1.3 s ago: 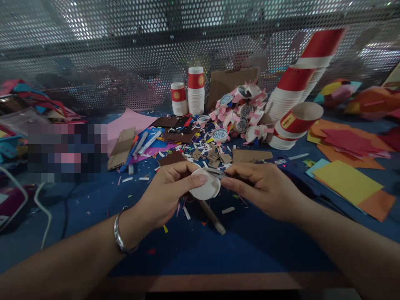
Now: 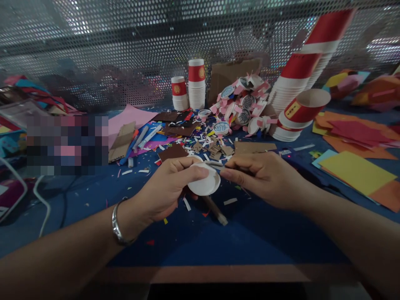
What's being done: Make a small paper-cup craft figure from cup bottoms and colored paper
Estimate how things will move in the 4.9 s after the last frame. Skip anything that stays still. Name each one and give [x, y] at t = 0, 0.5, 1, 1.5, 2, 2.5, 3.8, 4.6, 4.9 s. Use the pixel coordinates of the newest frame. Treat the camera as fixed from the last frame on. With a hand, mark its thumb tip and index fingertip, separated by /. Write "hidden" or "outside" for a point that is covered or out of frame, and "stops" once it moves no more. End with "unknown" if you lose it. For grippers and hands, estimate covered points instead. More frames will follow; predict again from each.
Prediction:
white paper cup bottom: [204, 180] [202, 183] [203, 184] [204, 184] [200, 184] [220, 197] [221, 179] stops
white paper cup bottom: hidden hidden hidden hidden hidden [194, 164] [192, 156] [217, 169] [204, 155]
small metal snips: [218, 166] [217, 168] [217, 168] [220, 167] [222, 166] [229, 174] [230, 164] [232, 154] [229, 151]
left hand: [213, 170]/[213, 176] [212, 172]/[211, 179] [213, 174]/[212, 179] [213, 172]/[213, 176] [210, 172]/[207, 176] [228, 193]/[226, 197] [190, 150]/[183, 148] [219, 179]/[206, 173] [211, 170]/[198, 166]
right hand: [219, 175]/[227, 182] [218, 177]/[228, 184] [219, 176]/[229, 185] [221, 173]/[236, 185] [224, 173]/[236, 183] [217, 188]/[227, 186] [223, 169]/[236, 174] [221, 164]/[223, 168] [223, 160]/[226, 162]

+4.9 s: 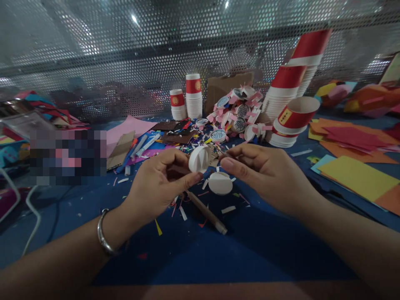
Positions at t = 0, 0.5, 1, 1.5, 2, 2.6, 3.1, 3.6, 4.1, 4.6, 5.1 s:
white paper cup bottom: [199, 160] [198, 169] [199, 171] [197, 170] [197, 170] [197, 171] [207, 206] [203, 200] [203, 211] [203, 190] [202, 184]
small metal snips: [224, 156] [212, 175] [213, 177] [215, 175] [211, 182] [211, 185] [226, 181] [224, 181] [225, 181] [220, 172] [215, 175]
left hand: [206, 176]/[194, 172] [204, 185]/[199, 183] [196, 185]/[197, 186] [205, 188]/[196, 183] [207, 188]/[198, 179] [199, 187]/[197, 181] [207, 200]/[207, 206] [210, 192]/[209, 199] [219, 204]/[217, 210] [213, 180]/[209, 189] [210, 179]/[212, 185]
right hand: [218, 165]/[222, 168] [212, 178]/[222, 195] [214, 179]/[224, 199] [215, 178]/[228, 199] [211, 188]/[227, 203] [210, 188]/[233, 203] [209, 193]/[220, 190] [211, 190]/[218, 193] [213, 208]/[225, 205] [213, 185]/[219, 186] [214, 184]/[220, 191]

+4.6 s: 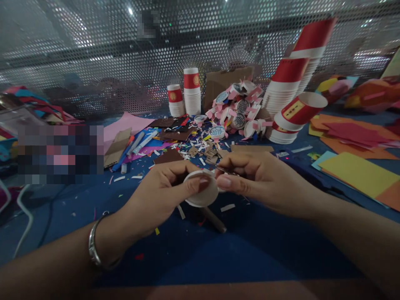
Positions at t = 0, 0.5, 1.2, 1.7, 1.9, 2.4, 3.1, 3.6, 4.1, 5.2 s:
white paper cup bottom: [201, 188] [200, 182] [200, 184] [201, 187] [200, 189] [197, 189] [204, 183] [197, 181] [205, 174] [203, 171]
small metal snips: [219, 170] [213, 172] [215, 175] [214, 175] [213, 175] [211, 172] [221, 158] [217, 157] [220, 158] [218, 156]
left hand: [212, 178]/[207, 187] [209, 177]/[210, 184] [210, 182]/[214, 185] [211, 183]/[211, 192] [211, 182]/[208, 191] [211, 180]/[202, 190] [212, 183]/[208, 180] [209, 179]/[206, 179] [207, 174]/[205, 171] [218, 190]/[202, 153]
right hand: [212, 183]/[217, 184] [213, 182]/[219, 189] [214, 183]/[221, 191] [214, 187]/[229, 195] [213, 185]/[230, 194] [211, 178]/[221, 193] [213, 166]/[224, 182] [211, 171]/[219, 178] [211, 175]/[217, 177] [208, 173]/[214, 176]

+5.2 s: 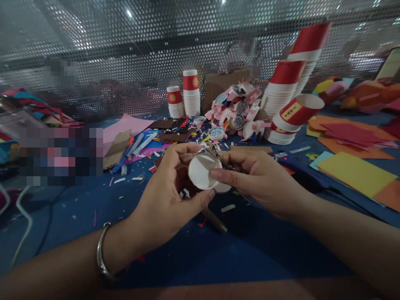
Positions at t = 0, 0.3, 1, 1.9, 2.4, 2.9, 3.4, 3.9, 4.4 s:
white paper cup bottom: [204, 172] [204, 170] [207, 176] [194, 166] [194, 164] [196, 166] [194, 166] [197, 172] [195, 175]
small metal snips: [219, 157] [219, 157] [220, 158] [220, 162] [215, 176] [214, 179] [213, 181] [215, 175] [215, 177]
left hand: [219, 191]/[203, 154] [219, 191]/[204, 151] [207, 169]/[210, 168] [203, 188]/[203, 153] [201, 185]/[201, 149] [201, 187]/[206, 151] [202, 187]/[203, 150] [197, 186]/[211, 160] [190, 182]/[213, 163]
right hand: [209, 174]/[214, 177] [208, 174]/[215, 177] [211, 178]/[220, 180] [216, 173]/[220, 182] [210, 185]/[223, 194] [212, 185]/[226, 199] [211, 188]/[227, 201] [214, 180]/[230, 196] [214, 183]/[228, 199]

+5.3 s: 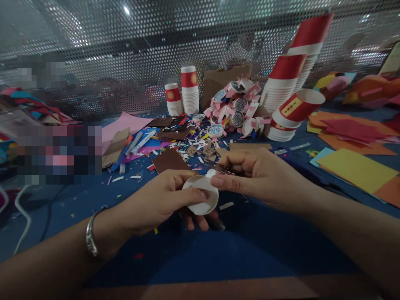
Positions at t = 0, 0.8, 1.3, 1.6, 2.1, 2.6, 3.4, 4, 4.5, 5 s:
white paper cup bottom: [201, 196] [203, 206] [203, 211] [201, 210] [201, 211] [199, 201] [194, 191] [194, 188] stops
small metal snips: [224, 170] [224, 174] [223, 173] [223, 177] [219, 172] [223, 169] [220, 165] [218, 162] [219, 158] [218, 149]
left hand: [216, 193]/[216, 200] [221, 201]/[216, 211] [223, 203]/[219, 219] [219, 202]/[215, 212] [216, 203]/[212, 221] [210, 185]/[204, 212] [205, 174]/[199, 200] [203, 168]/[199, 197] [205, 166]/[202, 195] [209, 168]/[208, 187]
right hand: [208, 182]/[219, 184] [206, 196]/[216, 194] [210, 201]/[219, 198] [206, 199]/[215, 195] [204, 196]/[214, 195] [200, 176]/[210, 185] [197, 172]/[208, 180] [198, 170]/[209, 176] [198, 167]/[211, 177] [203, 164]/[213, 180]

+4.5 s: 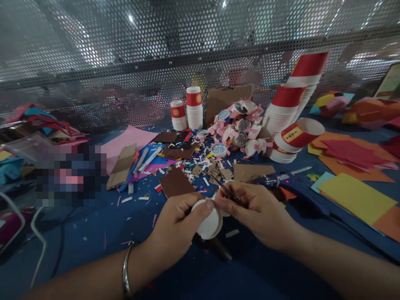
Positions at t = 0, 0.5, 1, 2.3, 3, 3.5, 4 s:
white paper cup bottom: [207, 219] [208, 224] [199, 204] [206, 210] stops
small metal snips: [229, 193] [229, 188] [226, 185] [221, 200] stops
left hand: [215, 199]/[212, 227] [221, 205]/[220, 222] [215, 202]/[209, 203] [220, 210]/[216, 208] [223, 209]/[218, 209] stops
right hand: [210, 204]/[221, 209] [217, 206]/[224, 216] [222, 196]/[225, 203] [221, 206]/[226, 213] [225, 209]/[226, 212] [225, 206]/[229, 211] [224, 208]/[232, 214]

